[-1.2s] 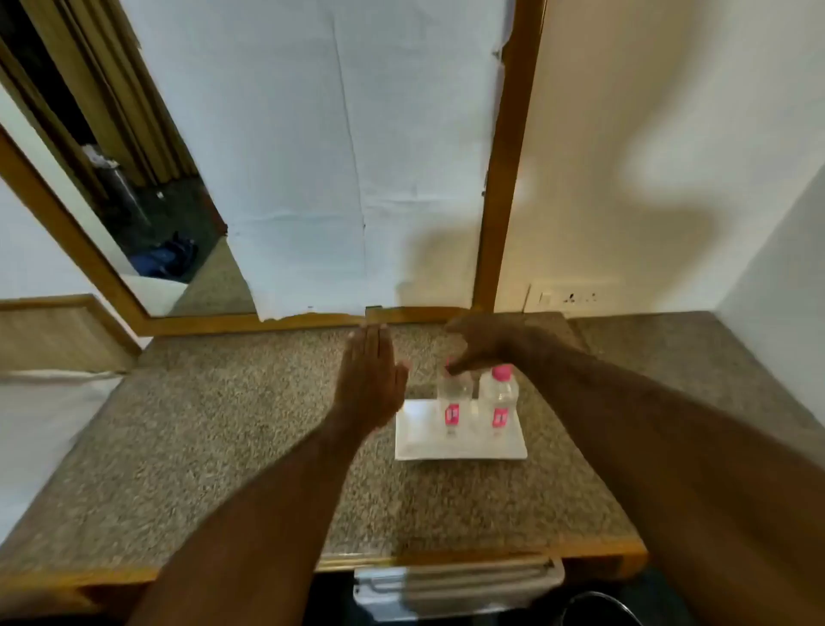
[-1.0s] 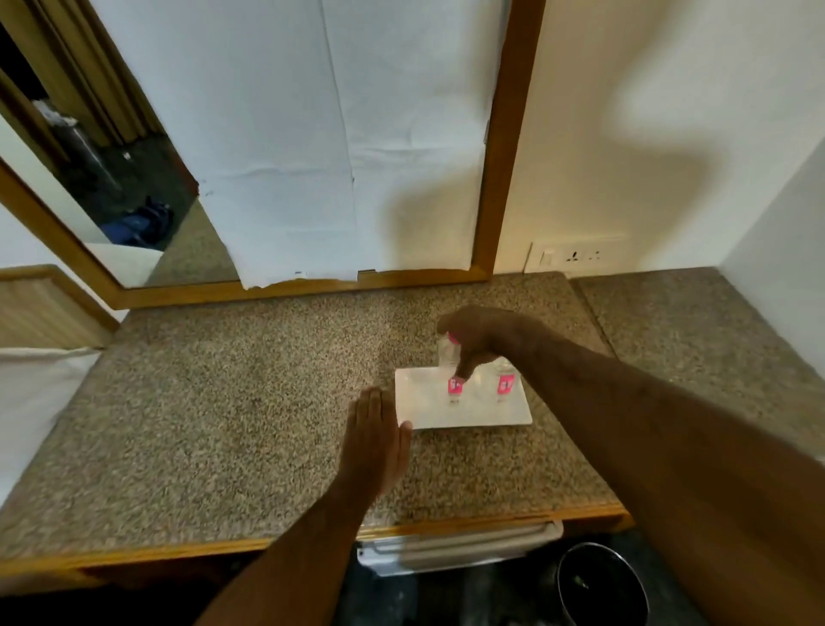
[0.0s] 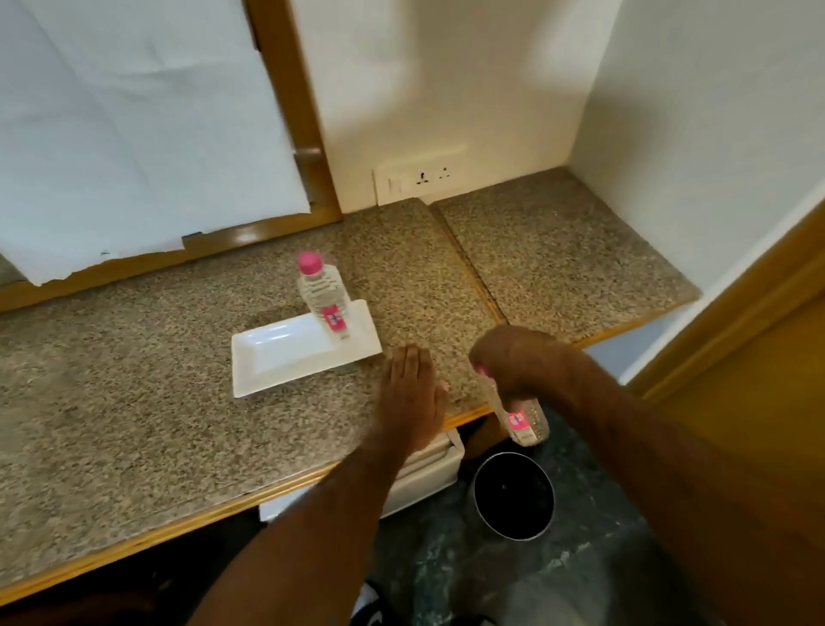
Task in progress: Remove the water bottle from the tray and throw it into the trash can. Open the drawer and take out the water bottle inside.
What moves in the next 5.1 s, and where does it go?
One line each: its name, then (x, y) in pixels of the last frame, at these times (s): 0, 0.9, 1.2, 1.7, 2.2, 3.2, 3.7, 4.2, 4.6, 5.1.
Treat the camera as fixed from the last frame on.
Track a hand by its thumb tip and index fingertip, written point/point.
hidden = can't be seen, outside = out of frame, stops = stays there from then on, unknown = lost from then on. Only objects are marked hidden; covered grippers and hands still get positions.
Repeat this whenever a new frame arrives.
clear water bottle with pink cap: (514, 410) (495, 492) (500, 495) (507, 499) (514, 503) stops
white mini fridge door: (406, 484) (406, 484) (406, 484) (406, 484) (398, 487) (453, 576) (448, 571) stops
clear water bottle with pink cap: hidden hidden hidden hidden hidden (413, 503) (420, 500) (403, 502) (358, 529) (336, 571)
clear water bottle with pink cap: hidden hidden hidden hidden hidden (417, 526) (420, 523) (421, 519) (421, 516) (458, 544)
left hand: (442, 383)/(422, 357) (454, 354)/(439, 326) (400, 412)/(397, 386) (301, 531)/(297, 500) (300, 549)/(292, 518) (377, 543)/(387, 517) (416, 502)/(426, 490) (405, 506)/(405, 497) (364, 532)/(355, 521) (352, 584)/(336, 568)
right hand: (515, 406)/(492, 378) (510, 489)/(510, 473) (443, 496)/(447, 500) (339, 504)/(341, 491) (328, 523)/(339, 499) (410, 616)/(434, 597) (413, 525)/(420, 522) (413, 525)/(416, 524) (423, 521)/(423, 505) (469, 557)/(459, 530)

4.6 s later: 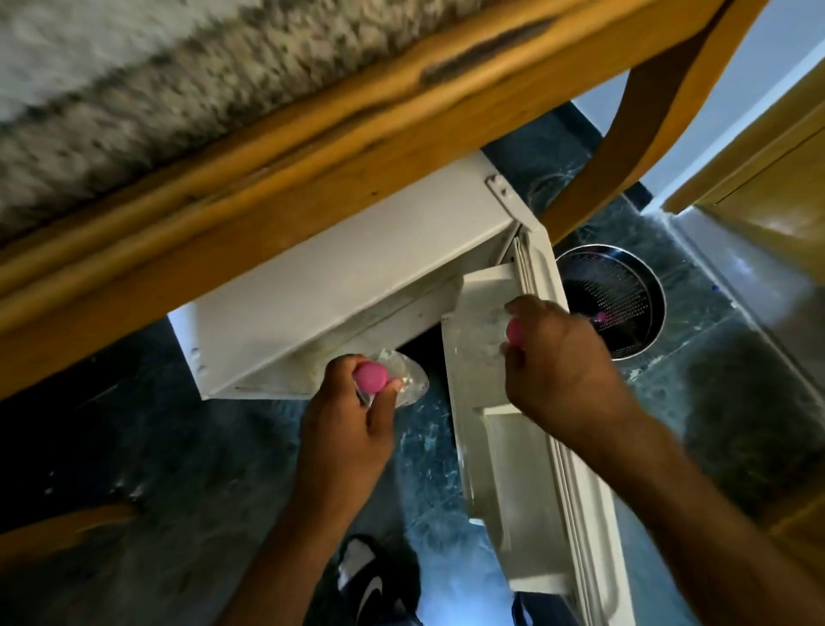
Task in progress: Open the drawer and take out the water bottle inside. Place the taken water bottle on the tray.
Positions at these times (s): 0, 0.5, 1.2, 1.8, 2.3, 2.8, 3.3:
white mini fridge door: (535, 432) (535, 432) (437, 403) (374, 341) hidden hidden hidden
clear water bottle with pink cap: (389, 378) (369, 504) (170, 590) (172, 468) hidden hidden hidden
clear water bottle with pink cap: (511, 336) (615, 368) (483, 445) (415, 381) hidden hidden hidden
left hand: (397, 384)/(375, 369) (420, 506)/(362, 474) (269, 593)/(214, 526) (226, 423)/(183, 423) unknown
right hand: (513, 345)/(507, 319) (643, 388)/(603, 345) (487, 431)/(449, 381) (411, 367)/(373, 316) unknown

